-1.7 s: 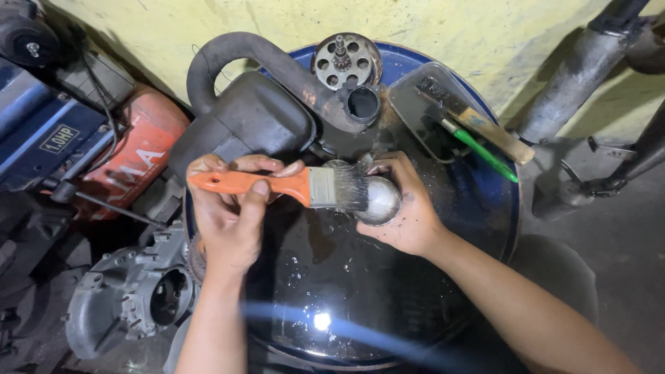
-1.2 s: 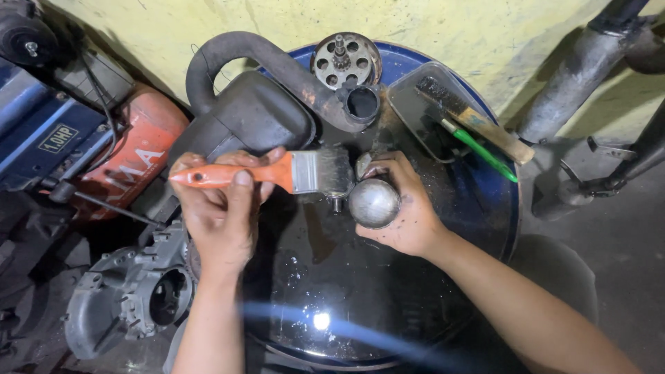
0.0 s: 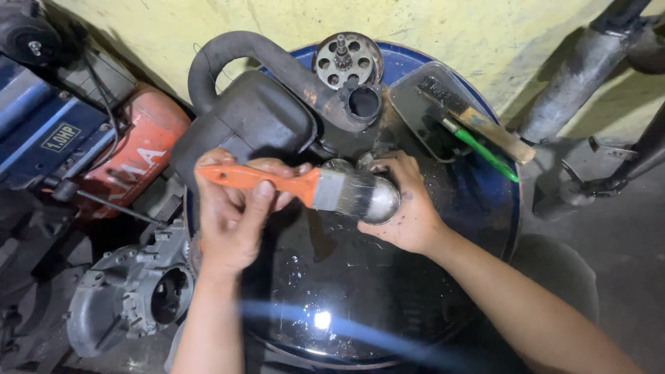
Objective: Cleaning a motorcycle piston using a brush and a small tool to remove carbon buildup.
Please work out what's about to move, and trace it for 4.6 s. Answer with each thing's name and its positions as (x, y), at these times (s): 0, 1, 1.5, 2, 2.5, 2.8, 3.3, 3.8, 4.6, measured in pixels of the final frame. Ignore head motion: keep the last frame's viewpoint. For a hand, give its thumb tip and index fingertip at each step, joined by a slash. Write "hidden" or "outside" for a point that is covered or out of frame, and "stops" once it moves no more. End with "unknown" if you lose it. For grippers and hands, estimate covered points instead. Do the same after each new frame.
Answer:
orange-handled paintbrush: (288, 186) (275, 179) (310, 188) (316, 192) (312, 191) (307, 192) (273, 176) (267, 173) (278, 179)
left hand: (269, 181)/(233, 160) (262, 177)/(225, 155) (292, 185)/(256, 169) (300, 192)/(264, 176) (296, 187)/(261, 170) (292, 187)/(257, 166) (255, 173)/(211, 156) (253, 171)/(206, 157) (262, 178)/(222, 162)

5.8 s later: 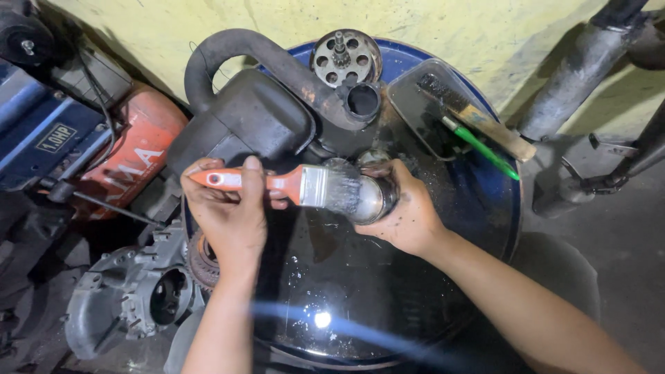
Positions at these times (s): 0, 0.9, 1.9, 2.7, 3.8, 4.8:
orange-handled paintbrush: (279, 184) (279, 191) (272, 193) (276, 184) (286, 181) (310, 182)
left hand: (257, 160)/(219, 167) (267, 185)/(208, 188) (263, 190)/(207, 191) (254, 179)/(213, 169) (260, 176)/(219, 167) (304, 189)/(251, 188)

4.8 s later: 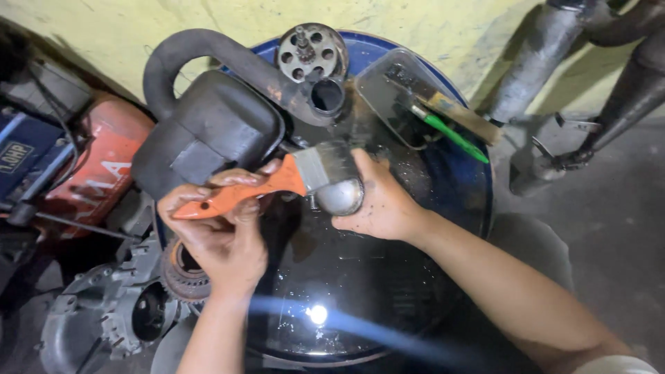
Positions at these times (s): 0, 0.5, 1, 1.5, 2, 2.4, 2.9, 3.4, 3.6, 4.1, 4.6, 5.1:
orange-handled paintbrush: (272, 184) (275, 185) (285, 197) (292, 200) (279, 197) (266, 193) (262, 200) (276, 202) (253, 189) (248, 192) (250, 185) (259, 186)
metal piston: (341, 194) (338, 185) (340, 187) (343, 186) (341, 185) (344, 180) (354, 165) (356, 160) (356, 163) (346, 175) (352, 171) (357, 169)
left hand: (266, 191)/(210, 195) (262, 206)/(208, 204) (272, 216)/(226, 227) (286, 217)/(243, 232) (276, 216)/(238, 232) (260, 207)/(216, 221) (257, 225)/(209, 239) (271, 214)/(240, 236) (246, 204)/(209, 222) (235, 212)/(187, 236) (243, 200)/(193, 208) (240, 185)/(197, 184)
right hand: (332, 223)/(342, 162) (333, 213)/(343, 162) (334, 212)/(344, 167) (336, 212)/(342, 162) (336, 216)/(342, 161) (333, 211)/(341, 160) (336, 191)/(350, 150) (334, 184)/(357, 138) (338, 189)/(355, 138) (337, 196)/(335, 159) (334, 204)/(347, 149) (336, 192)/(351, 145)

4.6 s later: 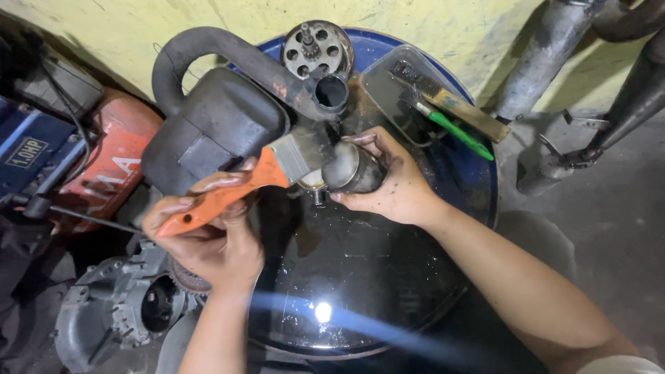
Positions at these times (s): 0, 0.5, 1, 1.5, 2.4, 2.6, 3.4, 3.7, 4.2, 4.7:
orange-handled paintbrush: (251, 182) (261, 182) (261, 178) (259, 193) (248, 189) (248, 191) (231, 182) (243, 184) (238, 184) (369, 86)
metal piston: (353, 168) (359, 167) (358, 171) (345, 168) (345, 163) (346, 167) (350, 160) (350, 159) (354, 154) (338, 181)
left hand: (245, 196)/(196, 204) (242, 182)/(200, 181) (246, 182)/(200, 189) (237, 199)/(196, 200) (230, 199)/(188, 205) (230, 206)/(190, 204) (226, 180)/(182, 191) (236, 191)/(189, 201) (229, 195)/(188, 204) (388, 87)/(370, 60)
right hand: (335, 201)/(349, 147) (338, 189)/(352, 142) (340, 195)/(349, 146) (328, 196)/(344, 151) (329, 190)/(336, 140) (331, 190)/(335, 144) (338, 186)/(343, 130) (334, 183)/(341, 134) (339, 185)/(347, 129) (321, 204)/(324, 157)

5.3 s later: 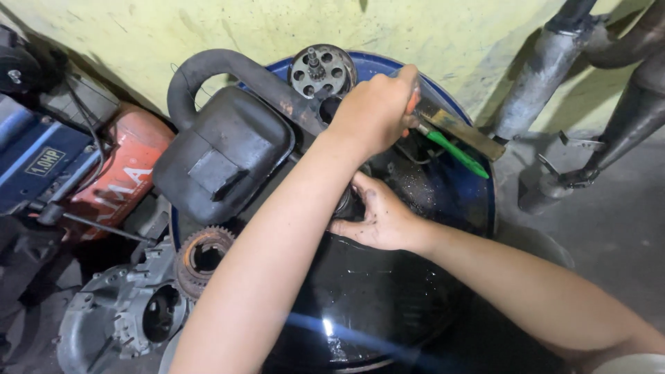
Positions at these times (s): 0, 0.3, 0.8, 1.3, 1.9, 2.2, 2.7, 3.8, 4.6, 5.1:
orange-handled paintbrush: (412, 102) (378, 93) (246, 175) (262, 181) (263, 185) (262, 185) (270, 185) (268, 185) (275, 191) (269, 189)
metal piston: (348, 201) (338, 195) (344, 183) (347, 186) (349, 184) (349, 184) (355, 185) (355, 184) (358, 174) (353, 180)
left hand: (405, 119)/(406, 91) (376, 79)/(357, 65) (217, 179)/(184, 172) (236, 181)/(202, 179) (242, 186)/(209, 190) (239, 187)/(205, 189) (249, 192)/(218, 196) (253, 191)/(213, 192) (268, 194)/(226, 202) (261, 198)/(225, 210)
right hand: (324, 224)/(323, 179) (324, 225)/(330, 180) (330, 206)/(333, 162) (331, 197)/(338, 159) (335, 203)/(337, 158) (333, 212)/(337, 156) (337, 212)/(341, 159) (337, 206)/(341, 157) (337, 196)/(351, 147) (340, 202)/(346, 152)

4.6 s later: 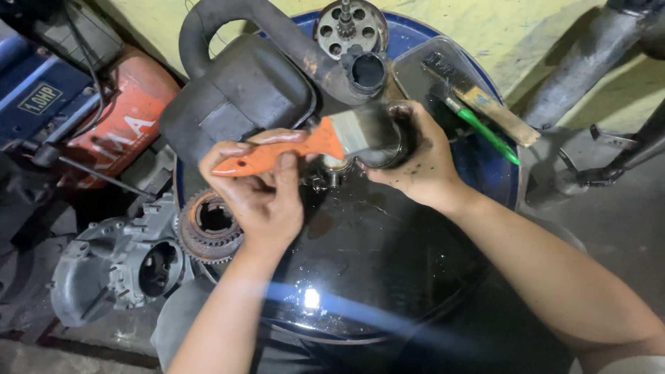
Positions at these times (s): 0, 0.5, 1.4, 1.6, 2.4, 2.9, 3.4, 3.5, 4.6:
orange-handled paintbrush: (306, 148) (298, 146) (310, 156) (331, 168) (272, 136) (264, 132) (270, 133) (269, 134) (259, 137)
metal piston: (387, 143) (381, 149) (378, 155) (388, 154) (383, 150) (369, 147) (371, 154) (370, 156) (376, 148)
left hand: (297, 151)/(251, 154) (289, 154)/(248, 163) (302, 163)/(267, 176) (323, 180)/(286, 193) (256, 147)/(214, 153) (252, 141)/(202, 143) (244, 135)/(208, 135) (244, 136)/(209, 135) (224, 126)/(192, 122)
right hand: (360, 166)/(383, 112) (362, 172)/(377, 117) (367, 179)/(375, 122) (370, 176)/(379, 120) (386, 141)/(359, 133) (368, 176)/(354, 129) (369, 177)/(354, 145) (378, 167)/(352, 150) (365, 187)/(356, 129)

